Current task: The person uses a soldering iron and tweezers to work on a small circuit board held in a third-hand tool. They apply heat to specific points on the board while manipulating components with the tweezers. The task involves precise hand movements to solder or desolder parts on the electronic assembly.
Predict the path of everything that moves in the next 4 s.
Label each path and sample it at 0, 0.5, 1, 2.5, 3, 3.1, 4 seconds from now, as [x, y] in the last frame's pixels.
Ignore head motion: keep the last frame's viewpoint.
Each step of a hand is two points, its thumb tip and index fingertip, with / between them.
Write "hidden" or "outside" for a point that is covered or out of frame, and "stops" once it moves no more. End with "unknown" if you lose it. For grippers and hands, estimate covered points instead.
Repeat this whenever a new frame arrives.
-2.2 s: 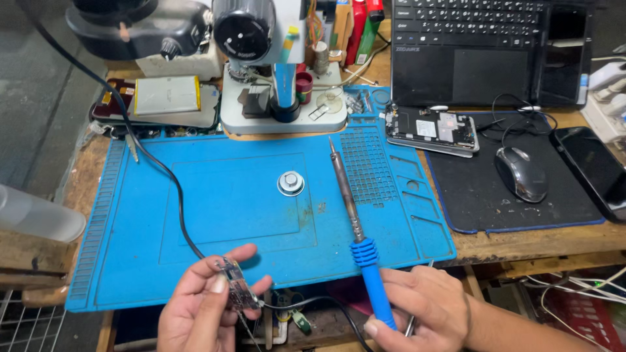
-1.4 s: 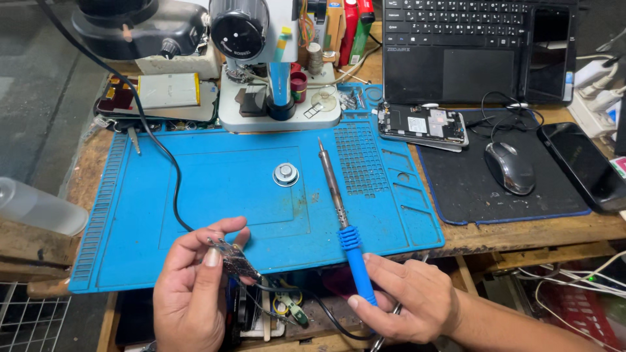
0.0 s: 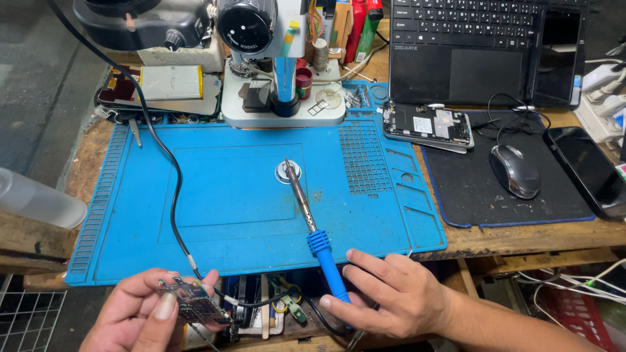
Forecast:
phone circuit board: [197, 301] [206, 283] [240, 219] [271, 125] stops
curved metal tweezers: [360, 332] [360, 332] [404, 330] [341, 163] [341, 168] [339, 169] [337, 172]
left hand: [166, 294]/[171, 275] [172, 277]/[177, 260] [210, 209]/[216, 204] [254, 117]/[257, 115] [255, 117]/[258, 116] [256, 118]/[259, 117] [258, 123]/[258, 120]
right hand: [349, 286]/[324, 297] [351, 288]/[328, 297] [370, 342]/[391, 302] [349, 167]/[345, 152] [345, 174]/[342, 157] [344, 175]/[341, 158] [341, 179]/[337, 164]

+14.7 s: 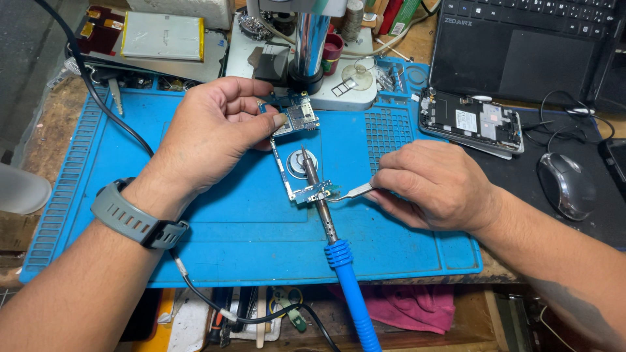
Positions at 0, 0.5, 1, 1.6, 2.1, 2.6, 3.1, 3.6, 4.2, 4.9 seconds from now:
right hand: [368, 195]/[377, 179] [366, 196]/[377, 180] [373, 190]/[388, 174] [373, 189]/[388, 172] [372, 189]/[387, 172] [372, 190]/[386, 174] [372, 191]/[386, 174] [372, 192]/[386, 175] stops

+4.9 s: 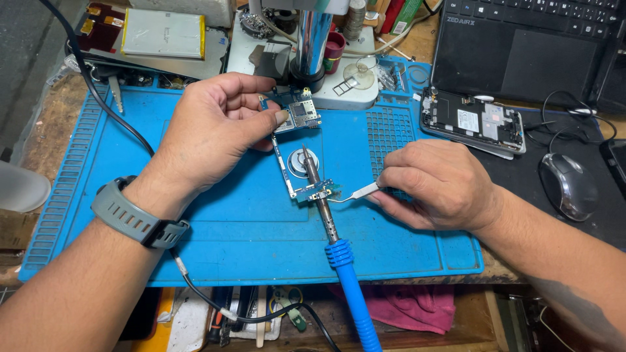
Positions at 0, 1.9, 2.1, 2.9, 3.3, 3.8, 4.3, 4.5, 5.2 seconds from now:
curved metal tweezers: [371, 189] [369, 189] [369, 190] [368, 187] [368, 187] [367, 188] [367, 189] [368, 189] [368, 202]
right hand: [369, 194]/[383, 178] [368, 195]/[381, 180] [369, 195]/[382, 180] [367, 195]/[381, 179] [366, 194]/[381, 180] [367, 197]/[380, 182] [366, 197]/[378, 183] [368, 197]/[378, 183] [387, 203]/[375, 189]

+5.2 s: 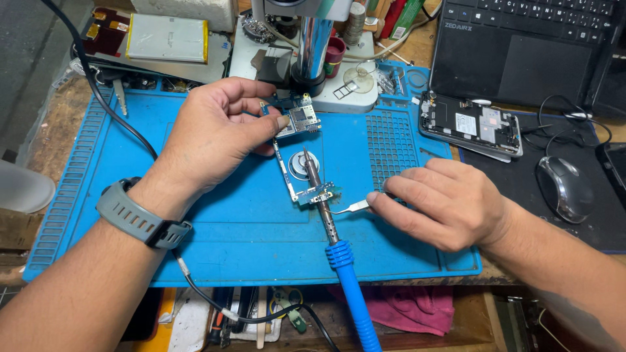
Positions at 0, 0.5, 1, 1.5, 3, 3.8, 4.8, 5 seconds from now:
curved metal tweezers: [368, 203] [368, 199] [368, 201] [368, 201] [367, 199] [360, 179] [365, 183] [365, 180]
right hand: [387, 204]/[375, 190] [372, 205]/[381, 192] [377, 209]/[379, 193] [375, 207]/[380, 192] [372, 205]/[379, 193] [374, 185]/[364, 169] [377, 189]/[369, 173] [377, 188]/[371, 171]

